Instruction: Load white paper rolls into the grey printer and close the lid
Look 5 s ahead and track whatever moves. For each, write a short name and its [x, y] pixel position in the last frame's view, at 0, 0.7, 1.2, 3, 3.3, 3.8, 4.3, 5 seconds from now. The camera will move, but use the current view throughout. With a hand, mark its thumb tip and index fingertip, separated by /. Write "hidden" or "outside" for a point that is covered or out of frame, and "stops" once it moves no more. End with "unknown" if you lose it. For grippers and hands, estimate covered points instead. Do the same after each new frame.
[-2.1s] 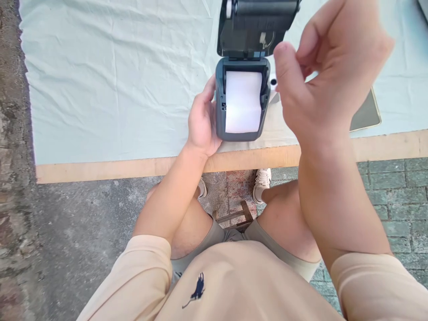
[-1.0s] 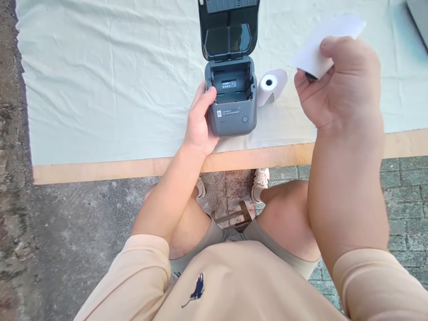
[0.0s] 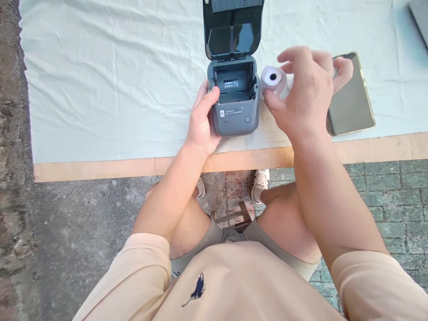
grey label printer: [233, 93] [239, 100] [238, 101] [231, 105] stops
white paper roll with narrow core: [272, 82] [250, 81] [247, 89] [245, 77] [220, 88] [222, 91] [227, 98] [241, 79]
left hand: [218, 84]/[227, 79] [230, 89]/[231, 72] [229, 89]/[231, 74] unknown
right hand: [273, 93]/[279, 64] [257, 94]/[249, 70] [247, 95]/[235, 85] [243, 101]/[246, 69] [251, 87]/[250, 85] [244, 99]/[238, 83] [238, 105]/[233, 88] [241, 93]/[243, 62]

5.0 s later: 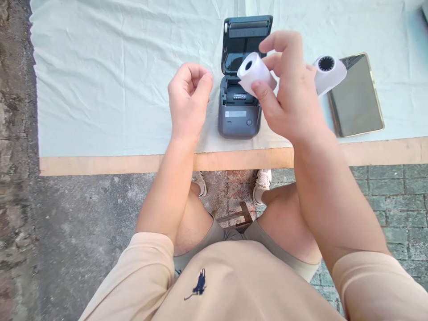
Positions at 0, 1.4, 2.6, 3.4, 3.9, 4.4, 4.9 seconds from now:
grey label printer: [239, 103] [239, 103] [239, 90] [262, 100] [260, 98] [254, 101] [254, 99]
white paper roll with narrow core: [256, 75] [235, 89] [240, 92] [261, 129] [257, 126] [253, 126] [251, 122]
left hand: [216, 70]/[210, 80] [214, 85]/[217, 95] [221, 85]/[224, 92] [258, 106]/[251, 87] [230, 87]/[252, 90] [236, 91]/[246, 88] [228, 97]/[245, 91]
right hand: [251, 90]/[255, 59] [246, 89]/[238, 92] [239, 113]/[234, 116] [290, 93]/[299, 63] [274, 98]/[291, 63] [266, 106]/[278, 62] [275, 104]/[293, 77]

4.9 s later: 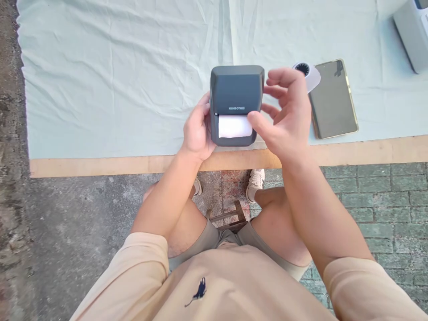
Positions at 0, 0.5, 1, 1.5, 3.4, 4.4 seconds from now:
white paper roll with wide black core: [306, 76] [306, 76] [306, 76] [306, 76] [279, 63] [242, 111]
white paper roll with narrow core: [235, 126] [244, 110] [293, 75] [291, 100] [272, 109] [272, 109]
left hand: [211, 102]/[227, 97] [228, 104]/[238, 98] [216, 96]/[233, 95] [213, 93]/[230, 92] [218, 98]/[232, 100] [231, 122]/[231, 100]
right hand: [251, 111]/[268, 86] [252, 112]/[244, 100] [303, 82]/[300, 53] [267, 113]/[279, 100] [281, 86]/[281, 46] [283, 67]/[287, 35]

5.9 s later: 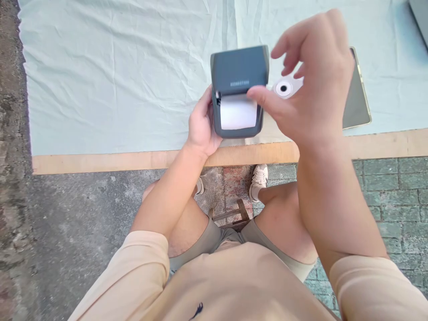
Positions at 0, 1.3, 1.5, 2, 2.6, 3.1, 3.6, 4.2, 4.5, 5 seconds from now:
grey label printer: [239, 95] [240, 94] [240, 94] [240, 94] [240, 94] [241, 93] [240, 100] [243, 102] [243, 103] [246, 106]
white paper roll with wide black core: [238, 109] [377, 36] [360, 49] [319, 62] [327, 68] stops
white paper roll with narrow core: [283, 89] [283, 89] [283, 89] [283, 89] [283, 89] [316, 53] [250, 84] [254, 92] [255, 92] [257, 95]
left hand: [209, 84]/[232, 85] [217, 83]/[241, 82] [216, 83]/[240, 82] [216, 83]/[238, 84] [217, 84]/[242, 82] [220, 84]/[245, 81] [226, 89]/[238, 88] [232, 89]/[242, 88] [233, 90]/[242, 88] [236, 95]/[245, 87]
right hand: [257, 90]/[270, 70] [357, 54]/[359, 37] [356, 51]/[352, 41] [308, 79]/[320, 52] [288, 99]/[298, 69] [308, 70]/[341, 6] [258, 98]/[249, 77] [260, 101]/[244, 88] [260, 100]/[245, 89] [263, 96]/[254, 91]

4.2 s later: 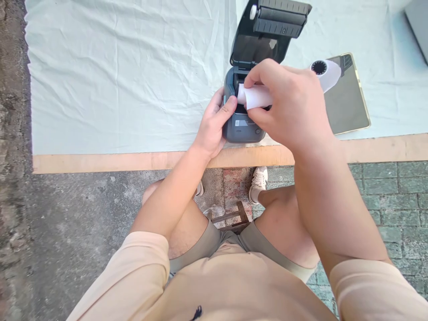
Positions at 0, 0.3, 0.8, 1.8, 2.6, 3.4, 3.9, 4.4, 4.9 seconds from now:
grey label printer: [243, 105] [244, 106] [246, 109] [250, 102] [248, 104] [254, 105] [245, 102] [241, 97] [244, 97]
white paper roll with narrow core: [255, 95] [255, 95] [257, 98] [252, 107] [246, 127] [257, 107] [311, 50] [280, 97] [285, 99]
left hand: [233, 92]/[243, 91] [234, 93]/[243, 91] [237, 98]/[246, 90] [250, 122]/[243, 92] [223, 94]/[239, 89] [241, 108]/[247, 91] [226, 99]/[237, 91] [217, 94]/[234, 93] [226, 96]/[237, 90]
right hand: [261, 105]/[245, 91] [261, 103]/[245, 92] [264, 99]/[255, 95] [301, 54]/[312, 10] [249, 104]/[267, 65] [266, 95]/[262, 92] [304, 85]/[312, 37] [267, 111]/[274, 84] [301, 90]/[331, 56]

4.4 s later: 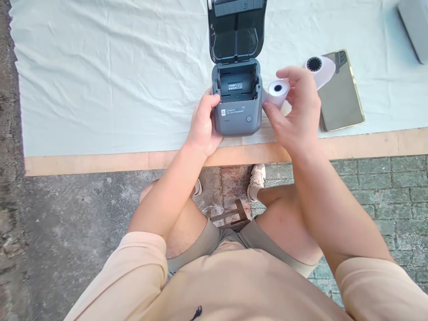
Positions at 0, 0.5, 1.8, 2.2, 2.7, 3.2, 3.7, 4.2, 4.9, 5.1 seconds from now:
grey label printer: [237, 95] [240, 94] [241, 99] [245, 98] [239, 96] [245, 97] [246, 104] [246, 101] [244, 98] [241, 96]
white paper roll with wide black core: [316, 71] [312, 74] [250, 98] [249, 102] [241, 96] [246, 102] [244, 129] [245, 127] [247, 96] [243, 92]
left hand: [213, 92]/[231, 91] [222, 94]/[233, 87] [234, 100]/[236, 85] [243, 114]/[237, 87] [237, 102]/[235, 86] [245, 116]/[235, 88] [232, 95]/[238, 88] [220, 91]/[237, 89] [226, 87]/[239, 89] [224, 87]/[239, 87]
right hand: [263, 108]/[270, 81] [296, 87]/[326, 52] [253, 111]/[250, 111] [255, 101]/[261, 97] [242, 117]/[245, 120] [315, 38]/[303, 4] [247, 110]/[254, 71] [252, 114]/[253, 73] [275, 74]/[278, 76] [266, 84]/[257, 67]

